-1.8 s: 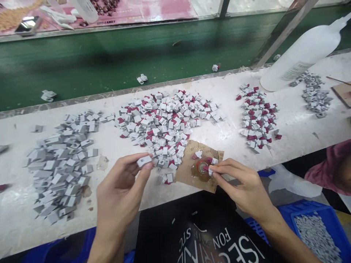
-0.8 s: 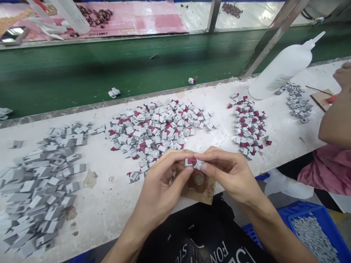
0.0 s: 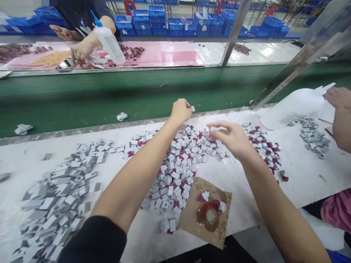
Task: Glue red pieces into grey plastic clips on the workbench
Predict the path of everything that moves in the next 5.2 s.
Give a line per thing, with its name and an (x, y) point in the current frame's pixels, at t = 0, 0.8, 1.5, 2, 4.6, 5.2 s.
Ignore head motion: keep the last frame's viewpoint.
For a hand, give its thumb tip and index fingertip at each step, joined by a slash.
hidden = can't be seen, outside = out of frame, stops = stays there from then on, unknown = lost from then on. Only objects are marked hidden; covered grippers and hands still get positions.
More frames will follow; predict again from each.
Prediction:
grey plastic clip: (192, 109) (109, 141) stops
grey part with red piece: (193, 109) (113, 140) stops
grey plastic clip: hidden hidden (128, 207) (131, 217) (174, 127) (174, 127)
grey part with red piece: (211, 136) (234, 212) (223, 232) (225, 233) (177, 126) (177, 126)
grey part with red piece: hidden (238, 118) (238, 118) (238, 118) (229, 217) (225, 228)
left hand: (192, 110)/(191, 108) (99, 189)/(97, 183) (134, 202)/(136, 194) (137, 207)/(125, 201) (93, 211)/(81, 214) (135, 215)/(131, 209)
right hand: (210, 129)/(205, 127) (236, 217)/(235, 203) (226, 227)/(219, 221) (227, 229)/(218, 223) (231, 218)/(230, 212) (227, 224)/(220, 218)

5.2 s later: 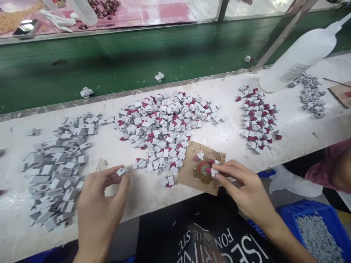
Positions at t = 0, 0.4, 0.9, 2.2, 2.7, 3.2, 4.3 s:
grey plastic clip: (122, 172) (156, 160) (220, 140) (183, 73) (148, 79) (77, 91) (77, 91)
grey part with red piece: (212, 171) (215, 170) (241, 141) (185, 71) (149, 77) (80, 89) (80, 89)
grey plastic clip: hidden hidden hidden hidden hidden (71, 148) (141, 152)
grey part with red piece: (247, 58) (247, 58) (247, 58) (211, 62) (214, 97) (220, 165) (221, 160)
left hand: (129, 172)/(125, 169) (164, 162)/(159, 156) (223, 146)/(219, 143) (190, 66)/(187, 70) (178, 85)/(178, 78) (80, 147)/(86, 149) (149, 164)/(139, 150)
right hand: (216, 173)/(210, 169) (217, 172)/(210, 166) (239, 145)/(235, 137) (212, 68)/(208, 61) unknown

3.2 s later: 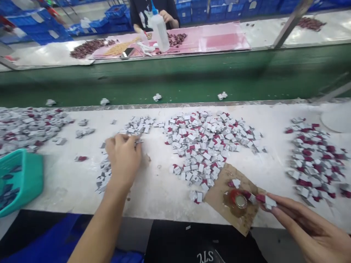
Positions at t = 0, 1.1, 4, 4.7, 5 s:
grey plastic clip: (138, 141) (192, 162) (225, 102) stops
grey part with red piece: (267, 201) (279, 201) (229, 101) stops
grey plastic clip: hidden hidden (118, 151) (162, 166) (169, 167)
grey part with red piece: hidden (339, 96) hidden (255, 203) (252, 202)
left hand: (142, 141)/(143, 143) (190, 172)/(185, 157) (125, 145)/(120, 150) (171, 172)/(169, 167) (184, 170)/(178, 165)

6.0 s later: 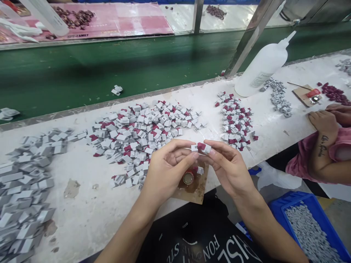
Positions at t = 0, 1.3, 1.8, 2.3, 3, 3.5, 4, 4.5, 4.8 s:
grey plastic clip: (195, 148) hidden outside stops
grey part with red piece: (204, 148) hidden outside stops
grey plastic clip: hidden hidden hidden hidden (78, 216) (84, 226) (101, 225) (105, 232) (127, 203)
grey part with red piece: hidden (203, 72) (171, 113) (191, 183) (196, 184) (191, 185) stops
right hand: (207, 150)/(205, 143) (198, 70)/(198, 71) (166, 118)/(172, 111) (199, 180)/(198, 173) (203, 182)/(200, 177) (200, 184)/(194, 184) (201, 185)/(196, 184) (201, 185)/(195, 185) (201, 183)/(195, 182)

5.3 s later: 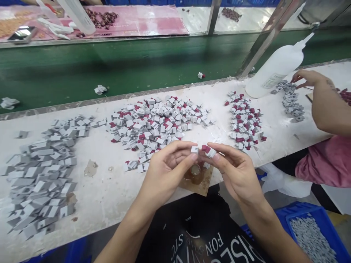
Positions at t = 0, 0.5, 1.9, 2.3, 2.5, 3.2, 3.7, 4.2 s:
grey plastic clip: (194, 150) (189, 145) (121, 88) stops
grey part with red piece: (208, 150) (198, 149) (124, 86) stops
grey plastic clip: hidden hidden (52, 169) (61, 168) (83, 171) (128, 169) (122, 183) (147, 174)
grey part with red piece: (201, 75) (201, 75) hidden (217, 164) (207, 170) (215, 160) (201, 170) (198, 170)
left hand: (201, 153)/(199, 148) (198, 151)/(199, 148) (50, 178)/(60, 166) (72, 167)/(74, 167) (92, 169)/(98, 161) (126, 178)/(127, 173) (127, 186)/(120, 180) (152, 176)/(148, 168)
right hand: (211, 154)/(206, 146) (198, 151)/(193, 145) unknown

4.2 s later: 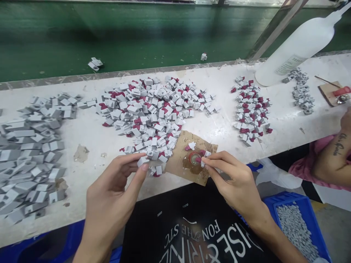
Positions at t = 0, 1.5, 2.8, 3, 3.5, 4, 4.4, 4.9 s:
grey plastic clip: (143, 161) (190, 130) (115, 46) stops
grey part with red piece: (202, 160) (199, 128) (119, 43) stops
grey plastic clip: hidden hidden hidden (39, 114) (111, 162) (125, 155) (181, 134) (206, 131)
grey part with red piece: (204, 57) (204, 57) (221, 149) (219, 150) (205, 159) (202, 161) (213, 154) (218, 133)
left hand: (148, 164)/(144, 155) (199, 140)/(201, 139) (46, 107)/(43, 114) (49, 108)/(50, 114) (116, 165)/(110, 159) (137, 156)/(137, 149) (186, 139)/(185, 133) (212, 135)/(212, 131)
right hand: (208, 164)/(198, 163) (201, 143)/(196, 138) (221, 152)/(224, 148) (219, 152)/(220, 146) (208, 162)/(206, 154) (206, 164)/(200, 158) (216, 154)/(214, 147) (224, 135)/(220, 129)

